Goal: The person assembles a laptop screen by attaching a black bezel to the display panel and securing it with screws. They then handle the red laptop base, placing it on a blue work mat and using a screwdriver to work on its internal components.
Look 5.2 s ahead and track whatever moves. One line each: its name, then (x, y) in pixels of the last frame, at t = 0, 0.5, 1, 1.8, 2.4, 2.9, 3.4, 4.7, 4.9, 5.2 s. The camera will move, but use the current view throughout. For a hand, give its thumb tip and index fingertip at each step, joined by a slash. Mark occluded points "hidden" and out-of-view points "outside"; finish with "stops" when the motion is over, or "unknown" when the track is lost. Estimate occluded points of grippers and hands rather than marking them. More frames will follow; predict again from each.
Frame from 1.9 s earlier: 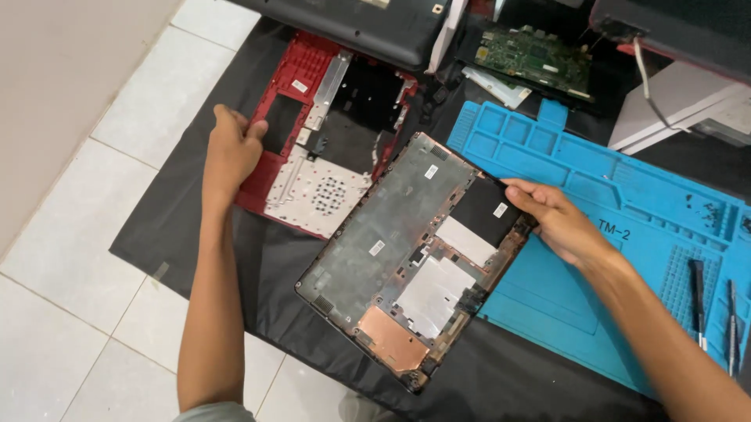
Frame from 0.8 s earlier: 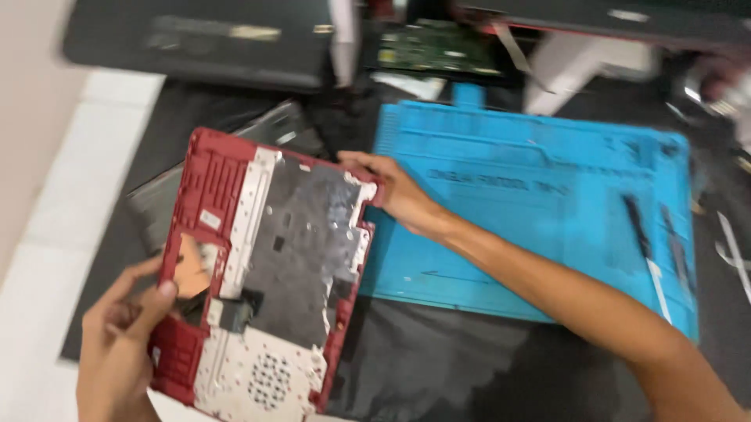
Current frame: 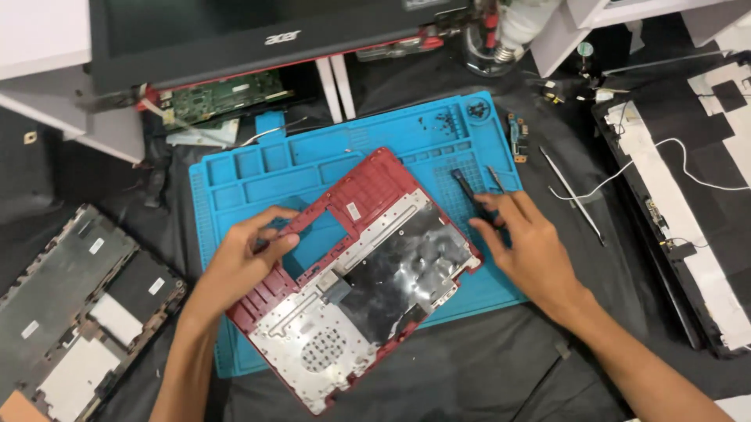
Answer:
black screwdriver with blue cap: (483, 211) (536, 208) (533, 210) (539, 216) (540, 220) (538, 221) (539, 223) (543, 226) (533, 221) (475, 235)
left hand: (295, 239)/(298, 220) (340, 190)/(333, 166) (429, 142)/(431, 110) (438, 149)/(432, 113) (438, 139)/(438, 108) (437, 137)/(440, 100) (433, 136)/(438, 105) (430, 138)/(414, 105) (431, 139)/(412, 105) (414, 161)/(398, 125)
right hand: (476, 224)/(481, 197) (535, 207)/(524, 192) (534, 196)/(515, 188) (537, 195)/(518, 185) (536, 194)/(518, 185) (535, 194)/(518, 185) (536, 196)/(518, 185) (539, 196)/(520, 187) (523, 205)/(519, 185) (470, 234)/(473, 190)

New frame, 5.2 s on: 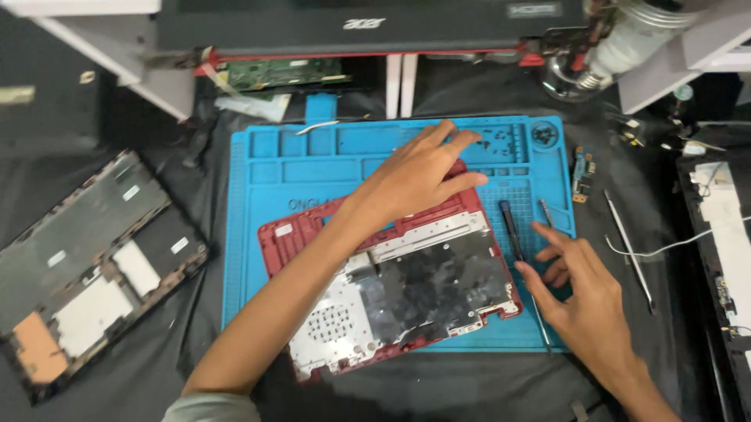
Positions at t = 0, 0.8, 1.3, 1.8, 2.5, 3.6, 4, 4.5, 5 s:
red laptop keyboard top case: (390, 270) (390, 270) (390, 270) (390, 270) (395, 271) (437, 246) (410, 216) stops
red touchpad with silver back: (253, 105) (253, 105) (268, 116) (271, 135) (581, 214) outside (617, 263) (433, 307) (424, 317)
left hand: (481, 181)/(471, 138) (253, 152)/(232, 134) (236, 135)/(216, 118) (226, 121)/(202, 107) (373, 208)/(370, 178) (456, 317)/(475, 329) (448, 287)/(468, 325) (416, 276)/(457, 332) (407, 284)/(435, 346)
right hand: (523, 271)/(539, 225) (311, 218)/(303, 199) (281, 134)/(266, 117) (264, 180)/(262, 171) (585, 224)/(588, 211) outside (669, 326)/(663, 295) (447, 318)/(428, 304) (433, 336)/(419, 315)

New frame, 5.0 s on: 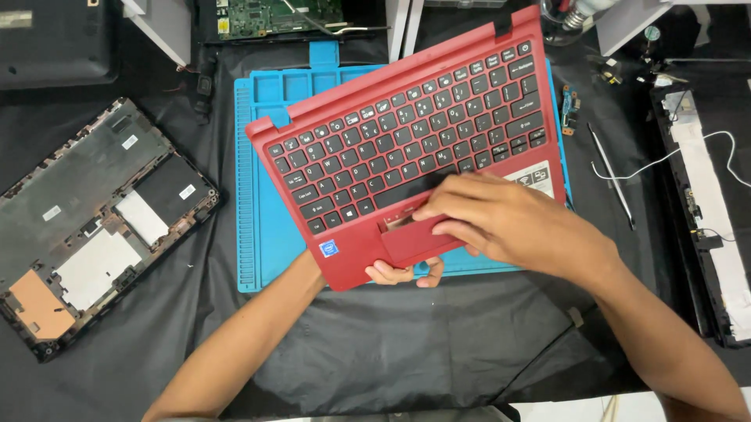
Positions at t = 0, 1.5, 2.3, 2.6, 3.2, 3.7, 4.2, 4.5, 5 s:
red laptop keyboard top case: (408, 152) (520, 230) (380, 176) (376, 180) (372, 206) stops
red touchpad with silver back: (425, 237) (439, 203) (326, 175) (327, 178) (329, 203) stops
left hand: (407, 205)/(436, 264) (446, 184)/(438, 180) (322, 157)/(322, 129) (329, 165)/(324, 141) (333, 195)/(322, 163) stops
right hand: (439, 237)/(425, 219) (621, 256)/(583, 257) (551, 82)/(538, 68) (524, 63)/(514, 57) (521, 69)/(499, 57) (528, 57)/(506, 42) (526, 56)/(504, 40) (525, 56)/(505, 46) (499, 67)/(497, 53)

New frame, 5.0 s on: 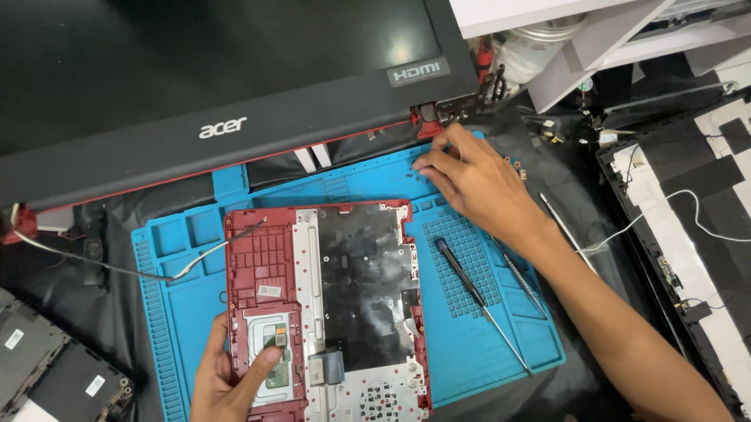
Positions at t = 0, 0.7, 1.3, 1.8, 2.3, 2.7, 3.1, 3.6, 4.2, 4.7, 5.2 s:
tiny black screw: (418, 171) (491, 327) (495, 342) (503, 188) hidden hidden hidden hidden hidden hidden hidden
right hand: (428, 179)/(421, 167) (504, 337)/(482, 326) (516, 331)/(492, 348) (509, 205)/(506, 201) (484, 190)/(495, 182) (472, 161)/(465, 157) (466, 184)/(424, 171) (470, 180)/(429, 167) (464, 176)/(425, 173) (461, 183)/(419, 173) (458, 181)/(427, 179)

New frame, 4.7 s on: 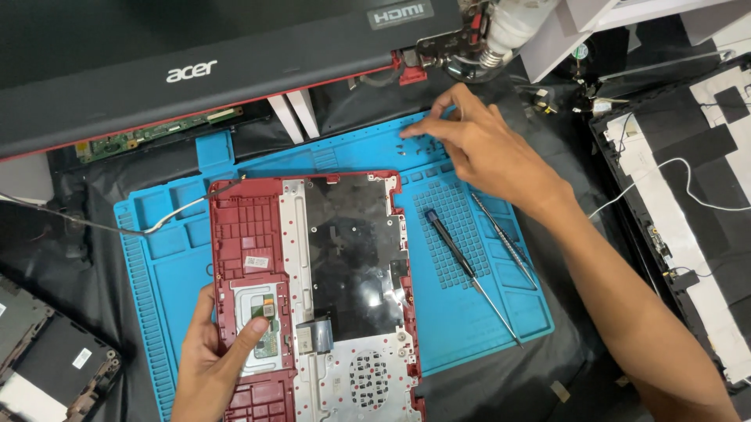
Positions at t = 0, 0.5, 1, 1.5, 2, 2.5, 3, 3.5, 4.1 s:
red laptop keyboard top case: (315, 305) (315, 306) (315, 306) (313, 306) (321, 313) (310, 319) (300, 320) (312, 300) (300, 311)
black screwdriver with blue cap: (472, 274) (472, 274) (472, 274) (472, 274) (472, 274) (472, 274) (472, 274) (449, 250) (482, 250)
red touchpad with silver back: (258, 329) (259, 331) (259, 329) (257, 332) (264, 329) (260, 330) (254, 329) (258, 314) (253, 328)
left hand: (264, 319)/(246, 281) (264, 321)/(247, 283) (265, 320)/(248, 283) (263, 322)/(245, 283) (266, 316)/(219, 260) (264, 311)/(277, 298) (258, 314)/(268, 309) (264, 301)/(267, 300) (274, 325)/(268, 320)
right hand: (451, 148)/(408, 138) (449, 147)/(417, 145) (444, 123)/(430, 119) (429, 135)/(419, 126) (415, 158)/(413, 144) (269, 320)/(257, 306) (274, 337)/(249, 327) (414, 270)/(408, 236) (450, 306)/(469, 291)

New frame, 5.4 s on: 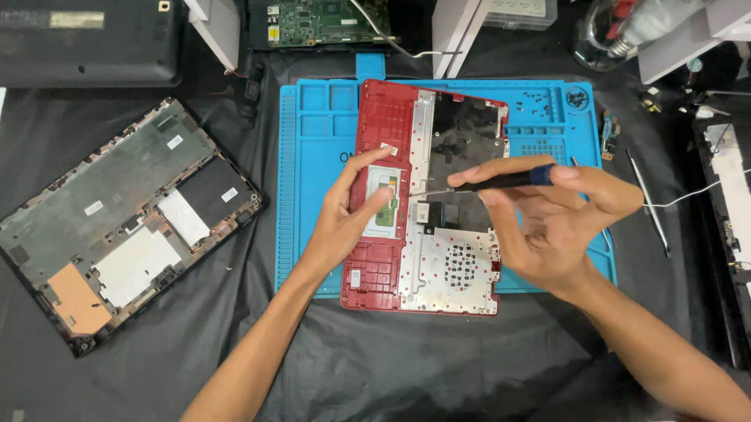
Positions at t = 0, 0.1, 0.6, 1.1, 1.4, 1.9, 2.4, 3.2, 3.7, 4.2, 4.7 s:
black screwdriver with blue cap: (483, 183) (481, 181) (465, 193) (465, 180) (455, 173) (455, 174) (451, 175) (455, 191) (582, 149) (593, 157) (597, 159)
left hand: (395, 199)/(392, 156) (388, 190)/(389, 151) (382, 186)/(390, 152) (382, 186)/(390, 153) (383, 186)/(391, 154) (382, 186)/(389, 152) (383, 187)/(377, 136) (385, 185)/(369, 133) (391, 193)/(382, 154) stops
right hand: (483, 180)/(534, 169) (480, 185)/(536, 166) (457, 201)/(518, 172) (457, 189)/(525, 152) (457, 178)/(508, 141) (462, 180)/(514, 149) (453, 186)/(500, 153) (471, 196)/(478, 177) (607, 157)/(689, 131) (621, 165)/(698, 135) (627, 161)/(698, 129)

